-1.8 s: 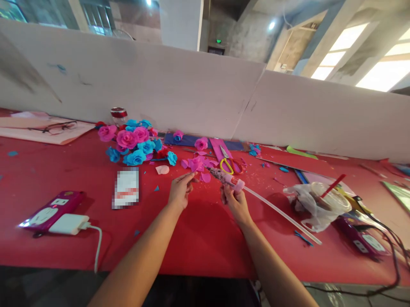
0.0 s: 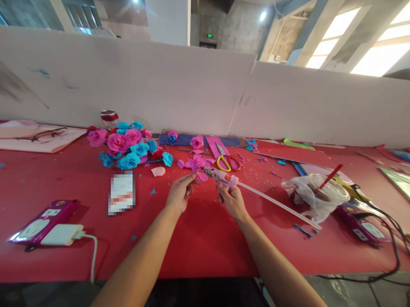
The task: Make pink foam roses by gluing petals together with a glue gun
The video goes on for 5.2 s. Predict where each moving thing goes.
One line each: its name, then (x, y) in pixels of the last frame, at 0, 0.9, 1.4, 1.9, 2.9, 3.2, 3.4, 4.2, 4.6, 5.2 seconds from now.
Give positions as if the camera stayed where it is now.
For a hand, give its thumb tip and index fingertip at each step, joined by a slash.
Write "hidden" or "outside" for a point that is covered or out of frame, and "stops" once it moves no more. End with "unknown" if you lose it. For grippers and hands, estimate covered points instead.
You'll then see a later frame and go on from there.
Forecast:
pink glue gun: (224, 177) (224, 178) (226, 178) (251, 179) (246, 185) (254, 181) (254, 181) (261, 183) stops
pink foam rose: (198, 164) (197, 164) (197, 163) (191, 173) (198, 169) (196, 167) (193, 168) (199, 168) (201, 170) (196, 170)
left hand: (196, 175)/(196, 175) (196, 175)/(196, 176) (196, 175)/(196, 175) (196, 176)/(190, 173) (199, 180)/(197, 182) (198, 179)/(196, 183) (197, 181)/(196, 180) (204, 179)/(199, 176) (205, 178)/(201, 178) (207, 177)/(204, 175)
right hand: (219, 183)/(220, 197) (218, 185)/(219, 195) (220, 185)/(221, 194) (264, 185)/(256, 180) (250, 198)/(235, 200) (251, 189)/(247, 193) (262, 189)/(260, 188) (212, 175)/(213, 170) (213, 177)/(223, 174) (203, 180)/(202, 176)

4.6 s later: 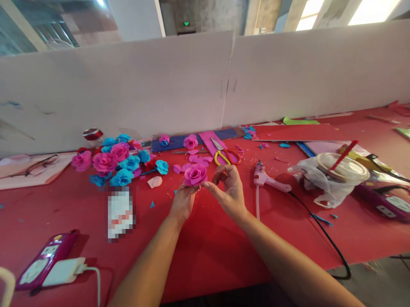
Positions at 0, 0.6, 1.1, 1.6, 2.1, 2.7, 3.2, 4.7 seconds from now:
pink foam rose: (195, 175) (189, 177) (197, 166) (192, 171) (193, 179) (188, 167) (215, 162) (215, 163)
left hand: (202, 182)/(198, 183) (202, 183)/(199, 180) (197, 180)/(197, 179) (199, 184)/(199, 183) (200, 186)/(200, 181) (195, 179)/(195, 178) (193, 177)/(194, 173) (190, 178)/(189, 175)
right hand: (207, 183)/(218, 177) (199, 187)/(197, 182) (200, 181)/(200, 185) (197, 185)/(200, 190) (198, 188)/(200, 191) (200, 184)/(201, 177) (213, 170)/(212, 175) (212, 173)/(214, 180)

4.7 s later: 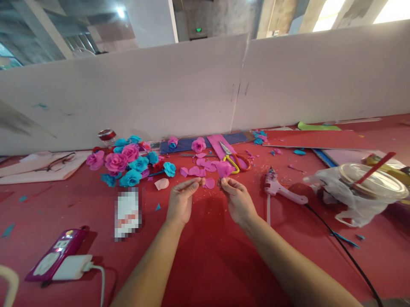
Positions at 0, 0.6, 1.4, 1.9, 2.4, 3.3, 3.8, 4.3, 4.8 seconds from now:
pink foam rose: (224, 169) (221, 169) (200, 185) (200, 178) (206, 177) (205, 190) (204, 189) (205, 186) (212, 181)
left hand: (198, 183)/(196, 180) (196, 182)/(197, 176) (210, 197)/(210, 184) (208, 190)/(204, 187) (211, 189)/(210, 185) (210, 200)/(210, 197) (211, 200)/(212, 197) (207, 192)/(204, 185) (209, 191)/(212, 187)
right hand: (221, 179)/(223, 187) (220, 180)/(220, 183) (209, 192)/(205, 196) (210, 191)/(209, 188) (214, 189)/(211, 189) (209, 195)/(208, 199) (211, 199)/(212, 197) (211, 194)/(210, 184) (206, 192)/(206, 191)

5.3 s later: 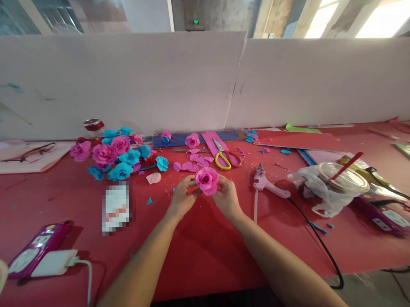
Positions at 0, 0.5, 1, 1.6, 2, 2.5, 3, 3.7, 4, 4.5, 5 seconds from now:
pink foam rose: (206, 180) (200, 187) (205, 181) (199, 188) (201, 189) (196, 184) (203, 177) (204, 170) (200, 171) (195, 174) (180, 164)
left hand: (204, 188)/(207, 183) (204, 189)/(206, 180) (208, 196)/(210, 177) (211, 198)/(214, 182) (213, 195)/(215, 183) (210, 189)/(211, 178) (209, 188)/(210, 182) (205, 184)/(204, 179) (203, 184)/(202, 180) (202, 189)/(203, 185) (189, 174)/(189, 176)
right hand: (204, 184)/(203, 188) (202, 187)/(200, 192) (202, 187)/(200, 190) (197, 192)/(198, 195) (198, 191)/(200, 196) (201, 188)/(198, 193) (208, 186)/(204, 187) (204, 182)/(203, 185) (203, 184)/(200, 184) (200, 189)/(200, 191) (201, 187)/(197, 185)

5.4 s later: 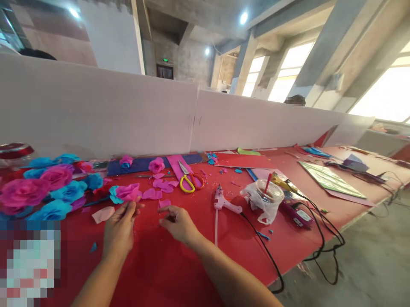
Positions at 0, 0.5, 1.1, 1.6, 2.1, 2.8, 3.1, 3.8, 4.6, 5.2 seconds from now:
pink foam rose: (128, 193) (133, 195) (141, 193) (150, 196) (149, 193) (138, 201) (135, 202) (131, 204) (127, 203) (137, 200)
small blue foam piece: hidden hidden hidden hidden (212, 146) (165, 205) (166, 207) (164, 208) (164, 208) (166, 201)
left hand: (137, 202)/(137, 204) (137, 203)/(141, 207) (140, 203)/(143, 209) (145, 207)/(147, 210) (142, 204)/(146, 205) (160, 205)/(162, 201) (163, 210)/(164, 206) (163, 210)/(162, 208) (161, 211)/(160, 207) (160, 207)/(158, 207)
right hand: (161, 223)/(156, 214) (157, 227)/(149, 226) (205, 159)/(205, 158) (210, 158)/(214, 158) (211, 142)/(212, 142) (165, 206)/(167, 197) (171, 204)/(172, 197) (166, 208)/(167, 207) (173, 204)/(171, 201) (172, 201)/(172, 200)

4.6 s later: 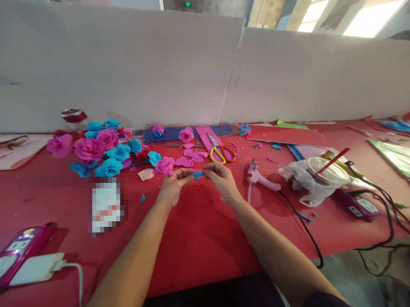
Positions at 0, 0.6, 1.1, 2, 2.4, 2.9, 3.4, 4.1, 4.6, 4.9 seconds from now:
pink foam rose: (165, 166) (173, 165) (192, 164) (195, 162) (195, 163) (192, 165) (192, 165) (188, 162) (182, 159) (185, 164)
small blue foam piece: (198, 175) (200, 169) (190, 179) (192, 176) (190, 176) (187, 173) (192, 169) (198, 165) (193, 166) (190, 171)
left hand: (196, 177)/(194, 173) (195, 174)/(192, 173) (200, 178)/(197, 180) (200, 177)/(200, 180) (199, 175)/(203, 178) (195, 175)/(192, 172) (197, 174)/(190, 171) (198, 175)/(193, 172) (189, 172)/(184, 172) (187, 175)/(184, 174)
right hand: (207, 172)/(205, 169) (207, 169)/(206, 168) (196, 178)/(199, 175) (199, 174)/(198, 171) (200, 174)/(199, 172) (198, 176)/(197, 175) (201, 175)/(198, 175) (197, 180)/(191, 171) (196, 184)/(186, 171) (247, 182)/(241, 171)

